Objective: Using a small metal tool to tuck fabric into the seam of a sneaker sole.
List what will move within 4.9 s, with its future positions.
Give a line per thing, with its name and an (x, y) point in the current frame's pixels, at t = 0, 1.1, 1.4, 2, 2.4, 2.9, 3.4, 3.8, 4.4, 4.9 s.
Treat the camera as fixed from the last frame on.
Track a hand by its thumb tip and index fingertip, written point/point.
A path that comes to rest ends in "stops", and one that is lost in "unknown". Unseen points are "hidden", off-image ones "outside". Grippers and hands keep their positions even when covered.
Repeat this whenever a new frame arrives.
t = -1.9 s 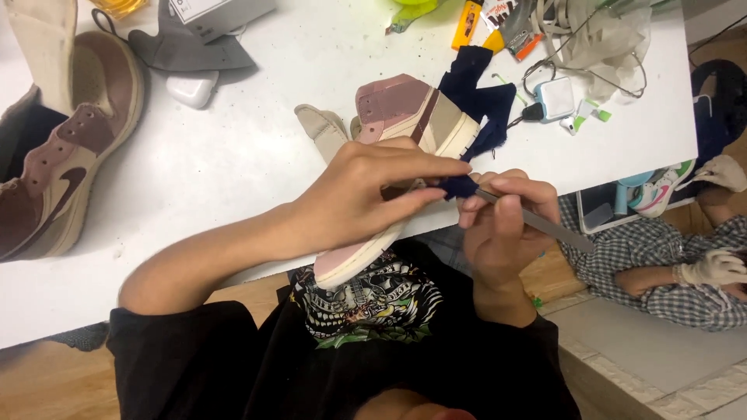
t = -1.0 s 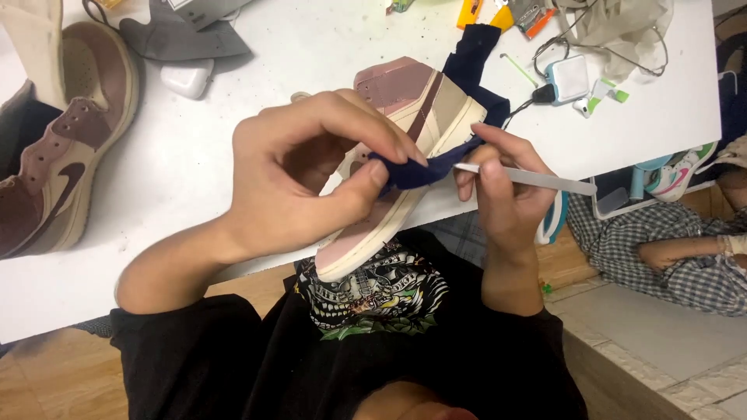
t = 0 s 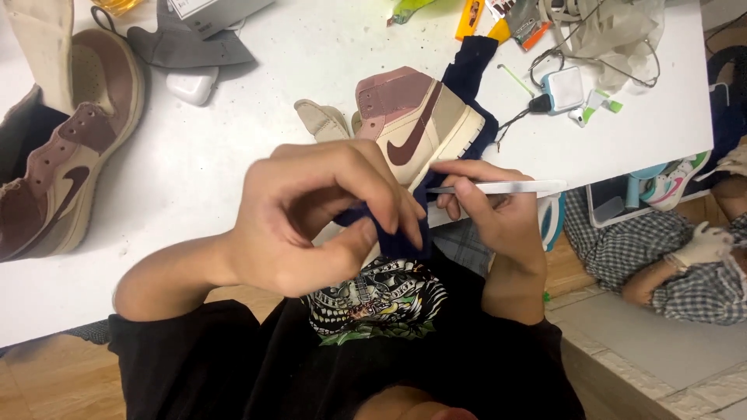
pink and beige high-top sneaker: (409, 146) (409, 146) (409, 146) (409, 146) (409, 146) (409, 146) (409, 146) (409, 146) (410, 166) (401, 160)
navy fabric strip: (426, 187) (461, 205) (454, 214) (449, 212) (463, 190) (468, 217) (465, 195) (468, 184) (506, 179) (527, 176)
metal tweezers: (496, 188) (546, 258) (545, 226) (538, 194) (556, 221) (558, 280) (533, 277) (533, 264) hidden hidden
left hand: (375, 231)/(393, 233) (453, 224)/(468, 215) (453, 214)/(467, 207) (455, 201)/(468, 181) (460, 217)/(475, 193) (451, 259)/(466, 257) (456, 230)/(441, 246) (474, 233)/(462, 212) (455, 218)/(449, 121) (421, 187)/(448, 96)
right hand: (455, 178)/(435, 172) (508, 233)/(492, 204) (508, 209)/(478, 198) (511, 199)/(482, 203) (510, 214)/(492, 205) (509, 273)/(484, 273) (479, 274)/(456, 259) (491, 237)/(479, 224) unknown

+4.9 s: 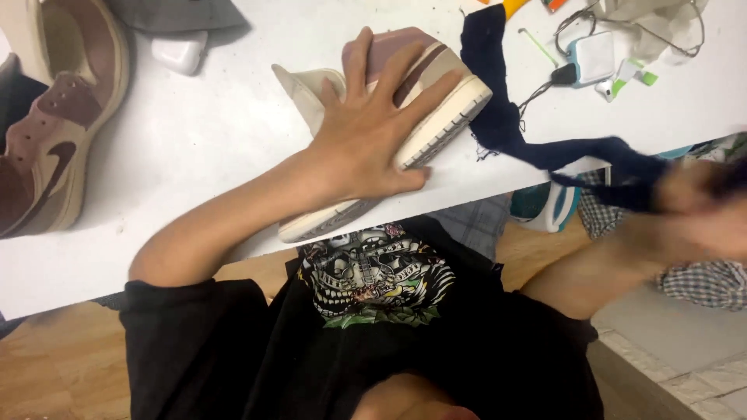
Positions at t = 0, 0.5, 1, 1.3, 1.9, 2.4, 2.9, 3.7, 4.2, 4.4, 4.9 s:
pink and beige high-top sneaker: (403, 134) (354, 137) (349, 130) (339, 139) (345, 146) stops
navy fabric strip: (543, 154) (485, 106) (476, 112) (479, 83) (482, 89) (487, 103) (481, 109) (492, 107) (485, 105) (488, 107) (487, 117)
metal tweezers: hidden (528, 163) (531, 139) (520, 145) (492, 173) (457, 191) (451, 198) (476, 208) (477, 188) (469, 188) (473, 197)
left hand: (425, 164)/(459, 60) (376, 127)/(421, 33) (365, 127)/(416, 36) (362, 125)/(433, 67) (418, 72)/(453, 51) (416, 75)/(451, 56) (416, 76)/(448, 60) (422, 81)/(452, 66) (423, 87)/(455, 68) (422, 82)/(456, 65) (422, 77)/(452, 67)
right hand: (679, 158)/(693, 169) (485, 143)/(470, 132) (496, 120)/(480, 119) (477, 123)/(463, 116) (455, 139)/(448, 121) (434, 148)/(432, 127) (426, 151)/(428, 130) (439, 147)/(439, 141) (450, 144)/(445, 132) (460, 138)/(452, 133) (469, 158)/(469, 151)

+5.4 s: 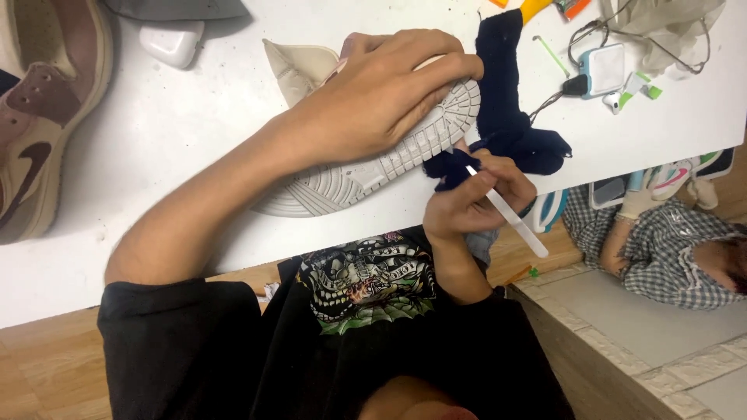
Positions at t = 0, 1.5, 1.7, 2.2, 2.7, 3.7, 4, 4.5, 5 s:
metal tweezers: (505, 209) (437, 221) (407, 224) (409, 232) (433, 236) (503, 200) (463, 222) (453, 226) (455, 219)
left hand: (446, 87)/(478, 74) (445, 94)/(477, 82) (445, 93)/(475, 81) (445, 97)/(472, 89) (444, 92)/(478, 81) stops
right hand: (496, 172)/(495, 168) (453, 164)/(439, 167) (446, 164)/(425, 162) (434, 165)/(418, 181) (451, 169)/(434, 178) (471, 163)/(475, 152) (454, 164)/(462, 154) (446, 174)/(454, 161) (445, 162)/(457, 153)

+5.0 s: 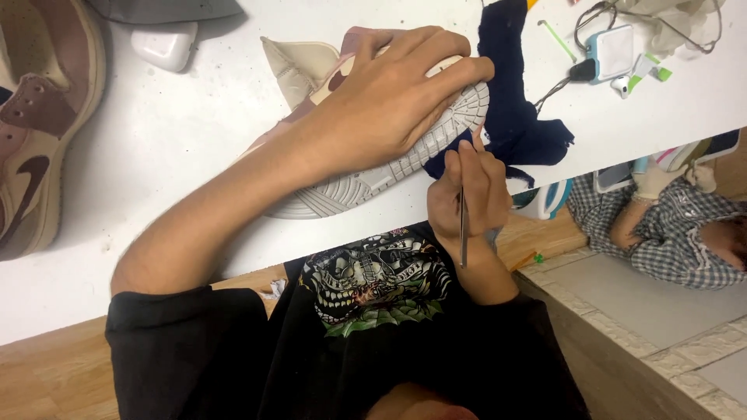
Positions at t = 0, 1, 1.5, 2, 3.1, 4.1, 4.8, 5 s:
pink and beige high-top sneaker: (378, 170) (378, 174) (378, 173) (380, 164) (372, 167) (378, 163) (370, 157) (368, 155)
navy fabric strip: (511, 119) (511, 137) (508, 146) (513, 136) (507, 146) (509, 143) (511, 135) (509, 136)
metal tweezers: (462, 216) (436, 229) (407, 248) (407, 253) (444, 263) (468, 237) (497, 213) (502, 223)
left hand: (454, 91)/(484, 75) (459, 91)/(485, 79) (460, 89)/(485, 77) (460, 89)/(487, 77) (450, 95)/(483, 80) (449, 85)/(484, 74) (444, 76)/(481, 59) (443, 78)/(480, 60)
right hand: (451, 159)/(462, 149) (433, 174)/(431, 166) (395, 199)/(399, 186) (388, 210)/(386, 199) (403, 228)/(411, 201) (443, 189)/(445, 173) (465, 172)/(456, 161) (471, 184)/(460, 171)

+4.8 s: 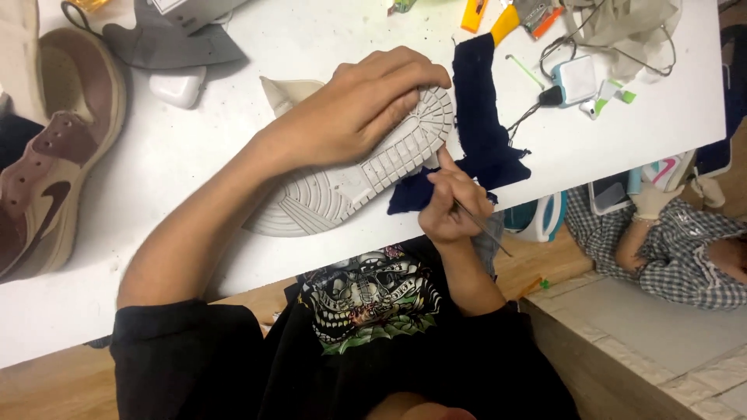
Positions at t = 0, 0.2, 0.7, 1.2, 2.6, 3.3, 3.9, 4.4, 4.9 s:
navy fabric strip: (483, 152) (480, 152) (481, 152) (481, 152) (484, 151) (469, 150) (501, 191) (483, 191) (484, 180)
metal tweezers: (476, 224) (480, 232) (490, 222) (490, 227) (496, 227) (507, 158) (525, 151) (537, 147) (544, 151)
left hand: (412, 100)/(444, 86) (412, 102)/(444, 87) (429, 128)/(448, 91) (425, 122)/(447, 91) (423, 118)/(446, 92) (429, 126)/(454, 103) (428, 125)/(452, 103) (428, 127)/(453, 105) (421, 104)/(453, 95)
right hand: (443, 186)/(437, 178) (449, 196)/(439, 186) (455, 189)/(444, 181) (460, 191)/(445, 182) (461, 192)/(446, 177) (507, 160)/(480, 162) (537, 123)/(516, 141) (535, 137)/(510, 144) (532, 144)/(500, 154)

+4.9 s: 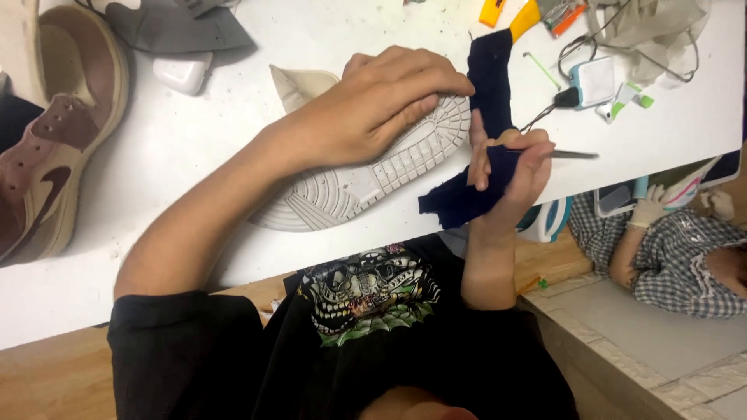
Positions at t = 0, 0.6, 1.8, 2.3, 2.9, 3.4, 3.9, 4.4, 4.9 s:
navy fabric strip: (493, 181) (480, 159) stops
metal tweezers: (558, 154) (553, 155) (548, 145) (543, 140) stops
right hand: (546, 146)/(511, 154) (524, 134)/(494, 148) (514, 126)/(511, 117) (512, 125)/(505, 119) (511, 126)/(502, 120) stops

